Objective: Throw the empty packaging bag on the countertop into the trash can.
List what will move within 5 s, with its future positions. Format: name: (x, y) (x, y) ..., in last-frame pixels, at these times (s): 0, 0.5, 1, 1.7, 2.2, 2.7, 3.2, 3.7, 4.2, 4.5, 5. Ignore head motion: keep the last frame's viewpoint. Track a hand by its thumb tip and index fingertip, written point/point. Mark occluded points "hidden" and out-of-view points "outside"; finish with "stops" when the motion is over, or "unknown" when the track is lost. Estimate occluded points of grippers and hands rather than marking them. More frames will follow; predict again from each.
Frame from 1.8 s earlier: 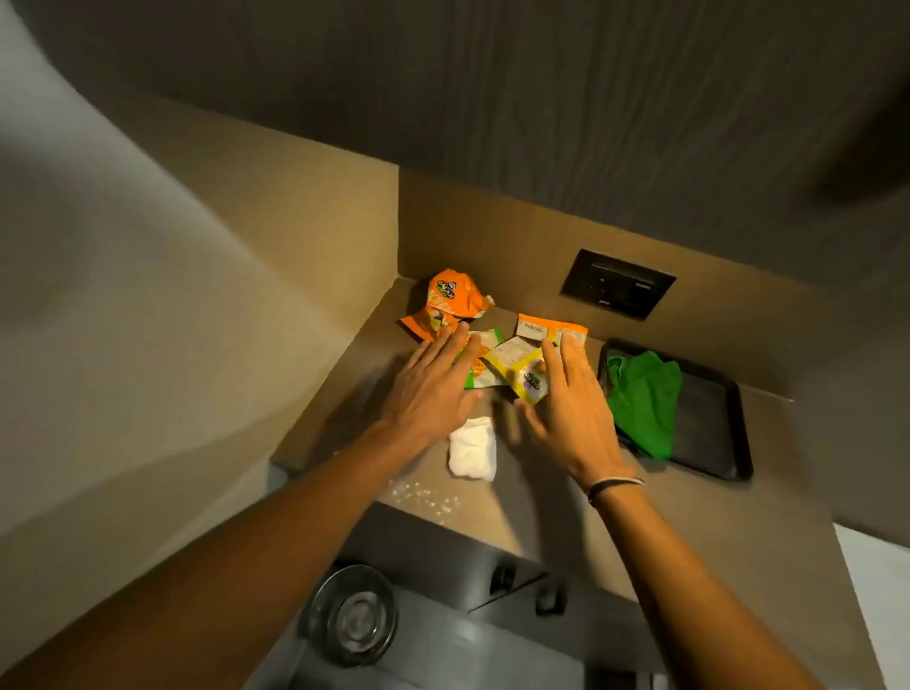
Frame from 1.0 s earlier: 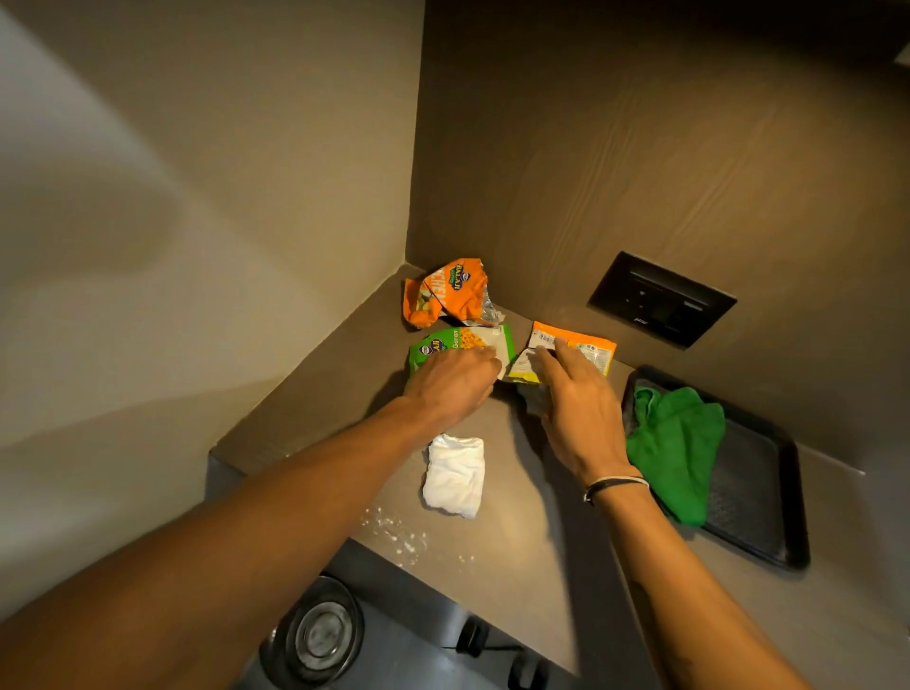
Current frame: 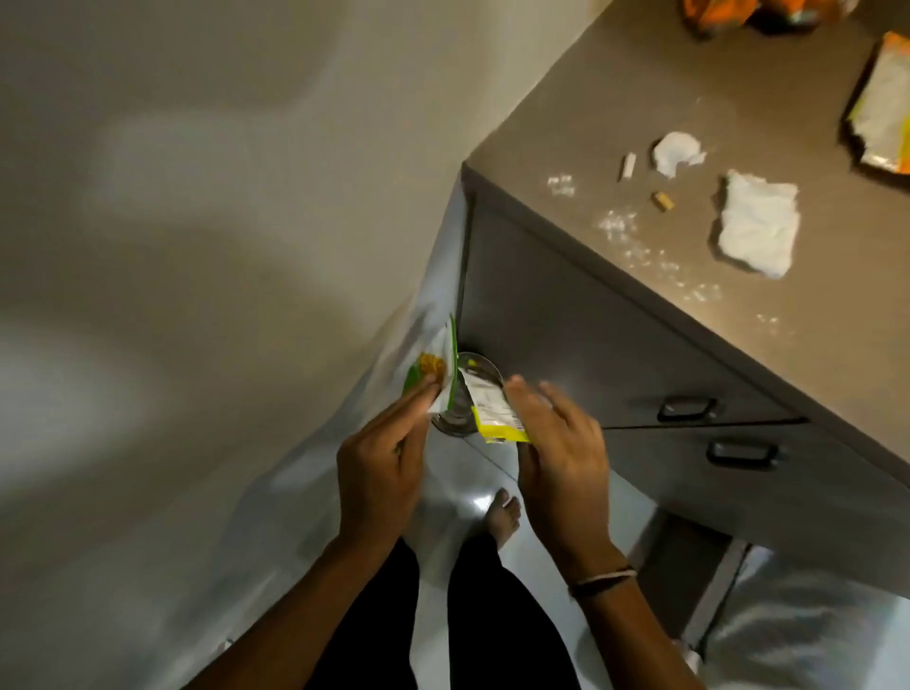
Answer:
green snack packet: (434, 367) (456, 382) (450, 390) stops
yellow and white snack packet: (493, 408) (476, 389) (471, 395) (471, 395) (471, 395) (471, 395) (471, 395) (471, 395) hidden hidden hidden
crumpled orange snack bag: (754, 11) (754, 11) (754, 11) (754, 11) (754, 11) (745, 20) outside (426, 350) (452, 379) (460, 367) hidden
orange and white snack packet: (884, 107) (884, 107) (884, 107) (884, 107) (884, 107) (879, 112) (761, 44) (490, 364) (479, 394) (471, 402) (468, 399)
left hand: (419, 411)/(430, 379) (449, 388)/(450, 384) (455, 414)/(450, 386) (621, 256)/(601, 141) (800, 34)/outside (742, 27)/(756, 10) (609, 27)/outside (409, 396)/(414, 386) (453, 391)/(447, 400) (460, 381)/(459, 379) (471, 418)/(455, 365)
right hand: (528, 427)/(519, 387) (478, 409)/(480, 390) (479, 419)/(487, 385) (713, 245)/(792, 157) (885, 137)/outside outside/(901, 116) (749, 150)/(790, 60) (496, 434)/(481, 405) (473, 405)/(476, 400) (470, 391)/(472, 391) (476, 418)/(486, 374)

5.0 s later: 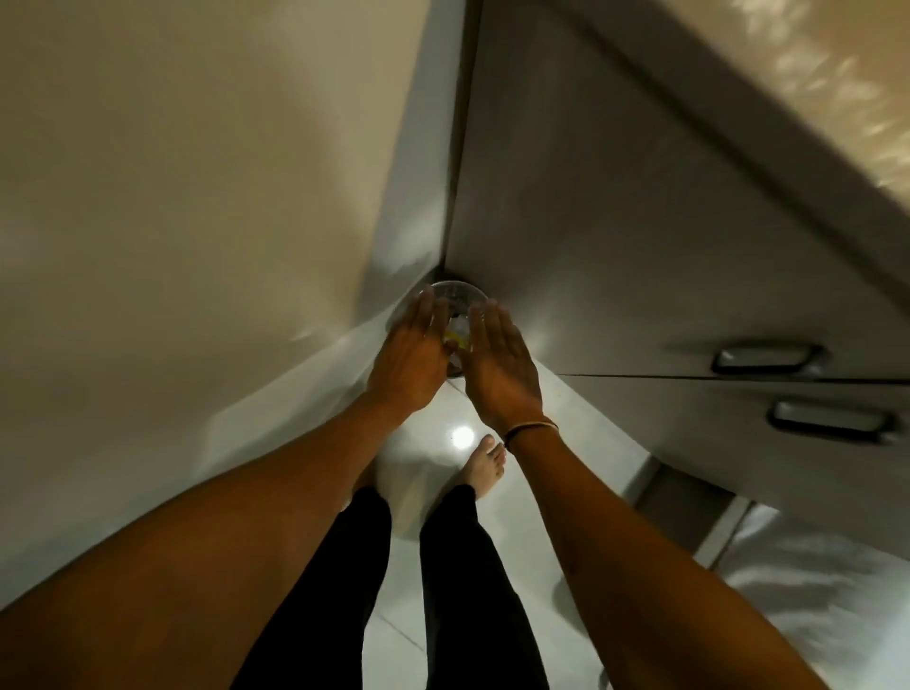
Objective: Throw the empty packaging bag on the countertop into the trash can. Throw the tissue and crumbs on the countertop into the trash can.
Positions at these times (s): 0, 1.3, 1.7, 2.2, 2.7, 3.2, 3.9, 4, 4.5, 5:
folded white tissue: hidden outside (741, 134) (469, 352) (461, 342) hidden hidden hidden hidden hidden
small crumpled white tissue: hidden outside outside (393, 384) (439, 340) hidden hidden hidden hidden hidden
small white stick scrap: outside outside outside outside outside outside outside outside (495, 173) hidden
left hand: (458, 361)/(440, 295) outside outside (388, 391)/(392, 388) (433, 348)/(431, 338) (506, 280)/(489, 178) outside outside (471, 205)/(470, 208) (445, 330)/(431, 330)
right hand: (465, 360)/(479, 307) outside (822, 206)/(817, 115) (492, 365)/(482, 358) (475, 346)/(472, 334) (574, 280)/(618, 212) outside outside (542, 257)/(538, 232) (465, 334)/(474, 324)

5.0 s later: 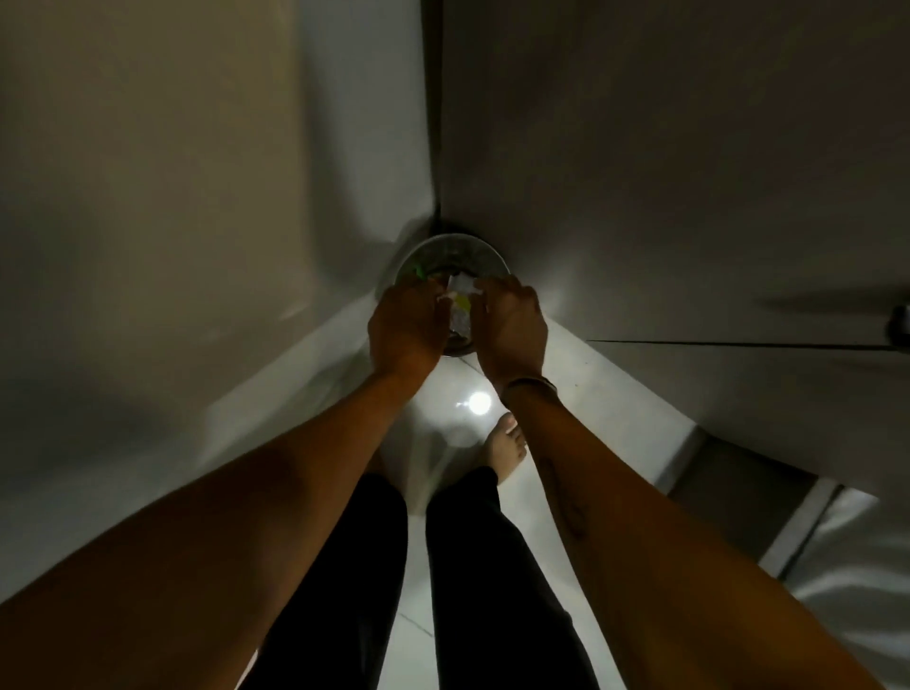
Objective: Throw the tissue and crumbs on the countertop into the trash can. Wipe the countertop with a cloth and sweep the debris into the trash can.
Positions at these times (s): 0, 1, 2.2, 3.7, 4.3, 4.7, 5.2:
green snack packet: (421, 273) (421, 273) (421, 273) (421, 273) (311, 335) hidden hidden
orange and white snack packet: (461, 303) (461, 303) (461, 303) (461, 303) (424, 385) (690, 452) hidden
green cloth: hidden hidden hidden (508, 302) (563, 248) hidden hidden
round metal trash can: (454, 289) (454, 289) (454, 289) (454, 293) (428, 334) hidden hidden

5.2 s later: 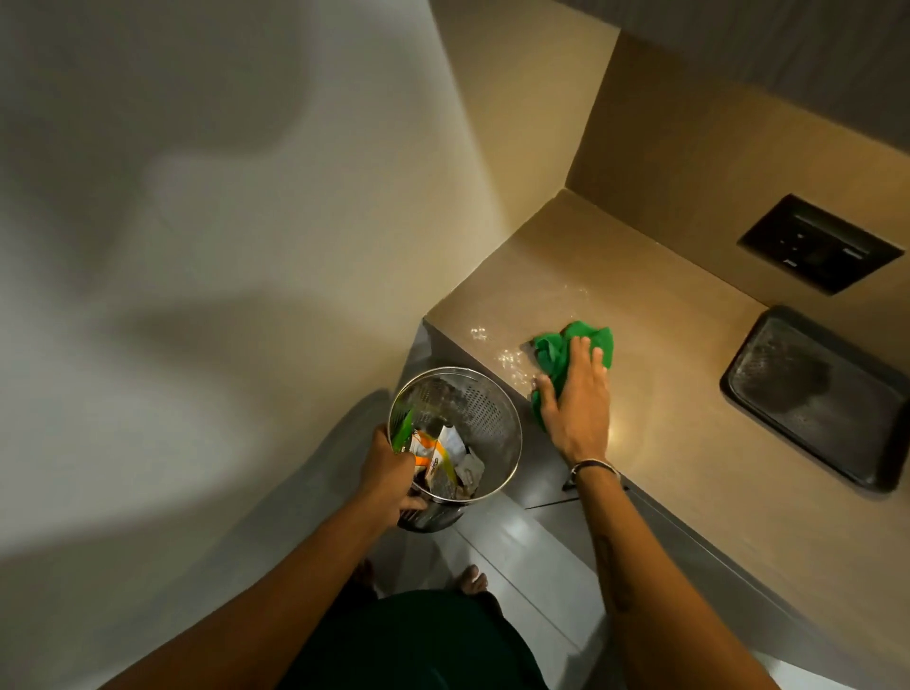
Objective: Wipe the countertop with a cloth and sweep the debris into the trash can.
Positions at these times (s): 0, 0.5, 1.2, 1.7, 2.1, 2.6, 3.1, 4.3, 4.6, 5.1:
green snack packet: (404, 431) (400, 425) (395, 416) (393, 416) (391, 417) (389, 410) (408, 429) (420, 447) (374, 472) (393, 508)
orange and white snack packet: (441, 458) (440, 444) (430, 442) (430, 460) (426, 440) (423, 436) (438, 465) (451, 480) (408, 505) (416, 526)
green cloth: (566, 353) (475, 376) (558, 267) (406, 420) (537, 298) (437, 326) (589, 341) (451, 421) (436, 465) (437, 500)
round metal trash can: (454, 440) (431, 426) (436, 420) (439, 425) (433, 418) (425, 415) (456, 448) (468, 454) (419, 481) (419, 509)
scattered white crumbs: (513, 364) (480, 335) (476, 335) hidden hidden hidden hidden hidden hidden hidden
left hand: (428, 452)/(404, 427) (412, 432)/(378, 414) (405, 425)/(386, 410) (400, 423)/(387, 411) (405, 418)/(387, 407) (394, 421)/(385, 405) (424, 457)/(406, 431) (430, 474)/(422, 442) (398, 500)/(383, 468) (400, 525)/(396, 504)
right hand: (542, 375)/(578, 342) (510, 396)/(498, 353) (556, 287)/(560, 260) (430, 429)/(404, 396) (559, 322)/(562, 290) (448, 362)/(434, 322) (607, 382)/(602, 338) (468, 457)/(456, 416) (442, 513)/(436, 468) (440, 533)/(438, 499)

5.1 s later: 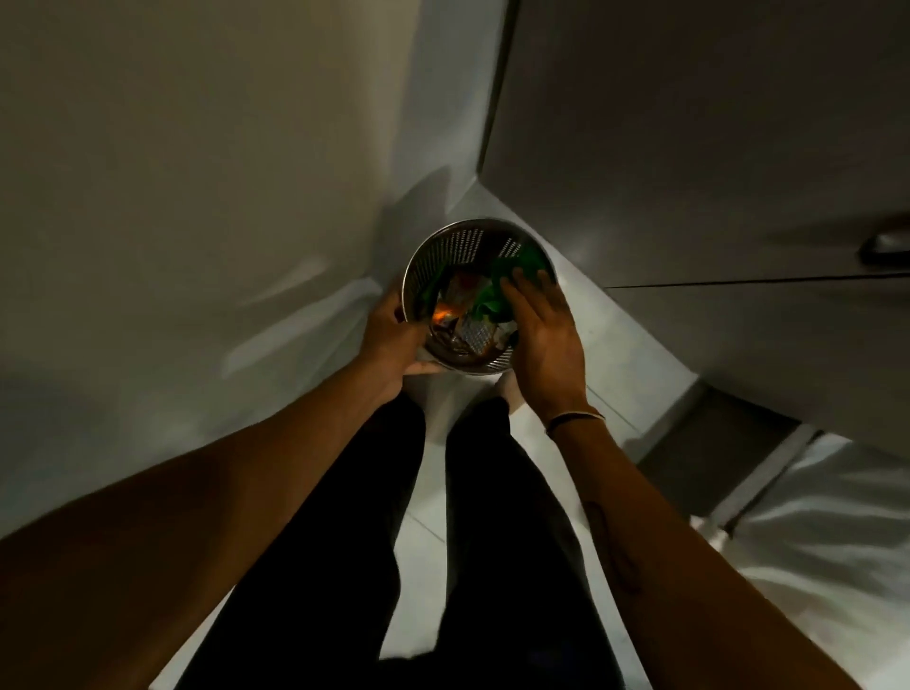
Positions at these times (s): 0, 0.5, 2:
green snack packet: (429, 294) (461, 223) hidden
orange and white snack packet: (469, 320) (478, 253) hidden
green cloth: (508, 279) (505, 236) hidden
round metal trash can: (478, 296) (490, 228) hidden
left hand: (444, 321)/(433, 286) (460, 254)/(454, 226) unknown
right hand: (512, 333)/(510, 277) (519, 265)/(510, 226) unknown

